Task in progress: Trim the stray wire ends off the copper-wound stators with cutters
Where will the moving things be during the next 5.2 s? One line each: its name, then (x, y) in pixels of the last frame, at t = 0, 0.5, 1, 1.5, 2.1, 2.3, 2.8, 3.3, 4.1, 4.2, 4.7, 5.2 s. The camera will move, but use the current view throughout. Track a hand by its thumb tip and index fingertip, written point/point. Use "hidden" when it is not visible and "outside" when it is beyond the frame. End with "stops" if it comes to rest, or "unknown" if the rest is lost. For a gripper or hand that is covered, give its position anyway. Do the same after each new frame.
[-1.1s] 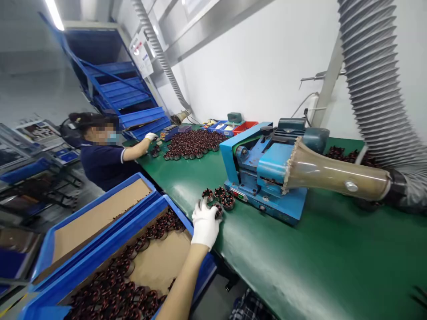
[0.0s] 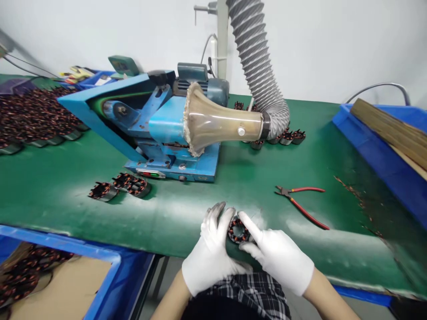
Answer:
red-handled cutters: (298, 199) (298, 199) (298, 199) (298, 199) (298, 199) (298, 199) (298, 199) (298, 199) (298, 199) (298, 199) (296, 196) (289, 271)
copper-wound stator: (239, 229) (250, 236) (248, 228) (250, 228) (247, 236) (257, 236) (250, 243) (255, 248) (249, 240) (246, 238) (254, 230) hidden
left hand: (246, 259)/(234, 209) (248, 240)/(256, 228) (250, 237)/(253, 236) (248, 238)/(253, 235) (247, 250)/(246, 223) (248, 256)/(254, 241) (240, 252)/(247, 226) (247, 258)/(252, 227) (237, 243)/(251, 228) (241, 249)/(248, 227) (254, 239)/(259, 232) (252, 234)/(253, 236)
right hand: (246, 245)/(240, 213) (255, 234)/(251, 243) (280, 220)/(278, 230) (261, 236)/(255, 240) (270, 232)/(255, 233) (261, 238)/(267, 255) (264, 235)/(261, 249) (268, 238)/(261, 236) (255, 233)/(261, 246) (259, 233)/(258, 242) (290, 202)/(299, 185) (283, 276)/(279, 278)

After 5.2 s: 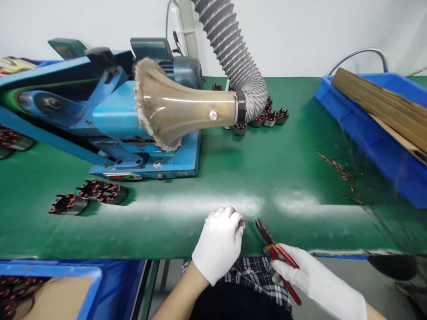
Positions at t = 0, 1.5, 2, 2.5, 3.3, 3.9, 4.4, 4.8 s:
red-handled cutters: (277, 253) (296, 195) (283, 181) stops
copper-wound stator: hidden (198, 200) hidden hidden (257, 129) stops
copper-wound stator: (112, 194) (112, 194) (112, 194) (187, 216) (227, 222) (234, 221) (234, 219) (232, 216)
left hand: (239, 224)/(241, 226) (197, 210)/(197, 202) (210, 211)/(201, 182) (188, 226)/(187, 217) (233, 239)/(217, 210) (239, 233)/(240, 200) (240, 226)/(241, 223) (238, 224)/(241, 224)
right hand: (271, 260)/(269, 261) (294, 180)/(290, 180) unknown

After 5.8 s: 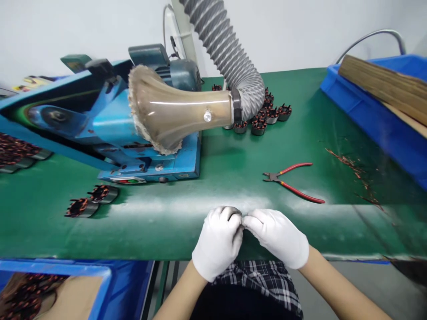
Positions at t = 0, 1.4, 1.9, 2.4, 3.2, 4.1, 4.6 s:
red-handled cutters: (288, 180) (288, 180) (288, 180) (288, 180) (300, 214) (265, 252) (251, 222)
copper-wound stator: (236, 219) (229, 247) (229, 259) (228, 232) (235, 226) (232, 226) (197, 212)
left hand: (239, 226)/(244, 223) (233, 252)/(232, 218) (237, 260)/(244, 237) (232, 242)/(235, 218) (242, 225)/(245, 229) (242, 226)/(244, 231) (204, 213)/(202, 201)
right hand: (250, 223)/(244, 228) (250, 230)/(248, 240) (247, 227)/(252, 242) (252, 223)/(248, 230) (286, 220)/(283, 216) (254, 251)/(260, 262) (248, 220)/(240, 213)

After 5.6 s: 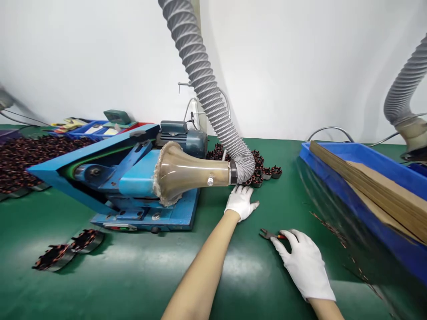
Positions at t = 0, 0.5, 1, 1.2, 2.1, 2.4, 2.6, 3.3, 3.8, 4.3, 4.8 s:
red-handled cutters: (278, 238) (281, 241) (285, 245) stops
copper-wound stator: (87, 241) (87, 241) (173, 274) (217, 287) (216, 295) (214, 296) (213, 299) (215, 299) (215, 299) (214, 298) (222, 292)
left hand: (259, 202)/(254, 190) (171, 277)/(165, 249) (164, 291)/(170, 268) (208, 307)/(202, 265) outside/(209, 276) (210, 313)/(209, 275) (210, 300)/(213, 280) (220, 313)/(209, 283) (221, 310)/(215, 274) outside/(219, 264) (223, 304)/(227, 293)

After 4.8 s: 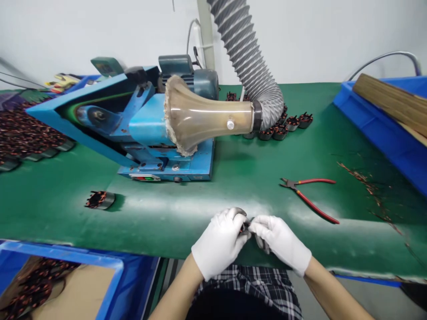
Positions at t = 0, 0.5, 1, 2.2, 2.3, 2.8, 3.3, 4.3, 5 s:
red-handled cutters: (304, 191) (304, 191) (304, 191) (304, 191) (304, 191) (304, 191) (304, 191) (291, 249) (276, 254)
copper-wound stator: (243, 226) (243, 221) (243, 222) (237, 234) (240, 244) (235, 240) (234, 234) (244, 229) (240, 230)
left hand: (246, 233)/(249, 226) (247, 229)/(251, 227) (246, 228)/(250, 227) (236, 256)/(248, 248) (235, 251)/(240, 226) (235, 246)/(238, 219) (232, 241)/(240, 221) (247, 226)/(249, 229) (242, 226)/(243, 229)
right hand: (249, 225)/(254, 240) (259, 222)/(256, 221) (262, 225)/(254, 227) (256, 235)/(262, 248) (256, 236)/(263, 249) (254, 231)/(253, 239) (246, 227)/(246, 236) (283, 253)/(282, 255) (265, 254)/(264, 260)

